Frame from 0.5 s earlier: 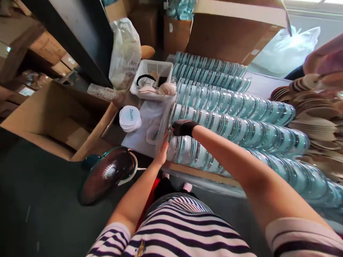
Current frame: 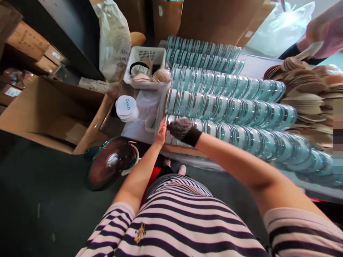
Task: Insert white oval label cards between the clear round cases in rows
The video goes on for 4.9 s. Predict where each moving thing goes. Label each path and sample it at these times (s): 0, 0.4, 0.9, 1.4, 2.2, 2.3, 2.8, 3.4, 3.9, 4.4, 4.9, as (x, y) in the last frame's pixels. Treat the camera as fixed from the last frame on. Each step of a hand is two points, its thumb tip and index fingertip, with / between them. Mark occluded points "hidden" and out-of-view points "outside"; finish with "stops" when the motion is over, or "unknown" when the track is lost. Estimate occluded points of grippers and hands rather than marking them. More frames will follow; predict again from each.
left hand: (165, 123)/(167, 118) (168, 125)/(165, 116) (181, 133)/(180, 125) (181, 133)/(180, 124) (190, 136)/(193, 127) (190, 136)/(192, 127) (202, 140)/(205, 130) (202, 140)/(205, 130) (211, 142)/(216, 132) (214, 143)/(217, 132) (217, 144)/(221, 133)
right hand: (170, 129)/(170, 130) (173, 144)/(174, 145) (184, 121)/(183, 121) (184, 152)/(184, 153) (196, 145)/(194, 143) (192, 152)/(190, 150) (213, 125)/(212, 125) (204, 149)/(202, 145) (222, 134)/(220, 132) (222, 135)/(220, 134) (232, 147)/(228, 145)

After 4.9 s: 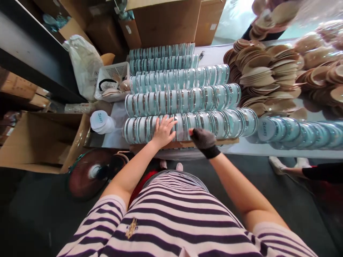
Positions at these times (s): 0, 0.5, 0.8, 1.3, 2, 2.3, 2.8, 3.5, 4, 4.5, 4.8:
left hand: (175, 132)/(177, 122) (185, 134)/(187, 121) (187, 135)/(188, 122) (186, 135)/(187, 123) (199, 130)/(198, 119) (199, 130)/(198, 119) (198, 131)/(198, 119) (209, 132)/(208, 118) (208, 133)/(208, 119) (222, 135)/(226, 121) (220, 135)/(224, 122)
right hand: (189, 131)/(190, 131) (187, 116)/(187, 112) (189, 114)/(188, 114) (191, 146)/(191, 145) (200, 115)/(200, 111) (200, 115)/(198, 114) (201, 146)/(200, 145) (211, 115)/(209, 113) (214, 144)/(212, 142) (226, 114)/(227, 111) (226, 115)/(224, 115)

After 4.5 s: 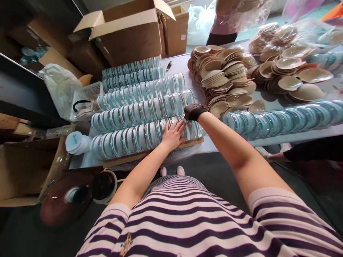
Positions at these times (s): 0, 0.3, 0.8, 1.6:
left hand: (185, 137)/(186, 123) (183, 137)/(185, 124) (183, 137)/(184, 124) (194, 134)/(196, 120)
right hand: (185, 117)/(187, 114) (184, 118)/(184, 118) (191, 144)/(191, 144) (199, 118)/(199, 118)

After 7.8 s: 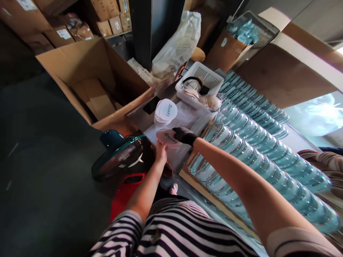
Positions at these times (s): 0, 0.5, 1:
stack of white oval label cards: (169, 137) (203, 158) (282, 235)
left hand: (167, 141)/(163, 138) (198, 154)/(193, 146) (266, 217)/(260, 205)
right hand: (174, 137)/(172, 134) (233, 163)/(234, 138) outside/(325, 237)

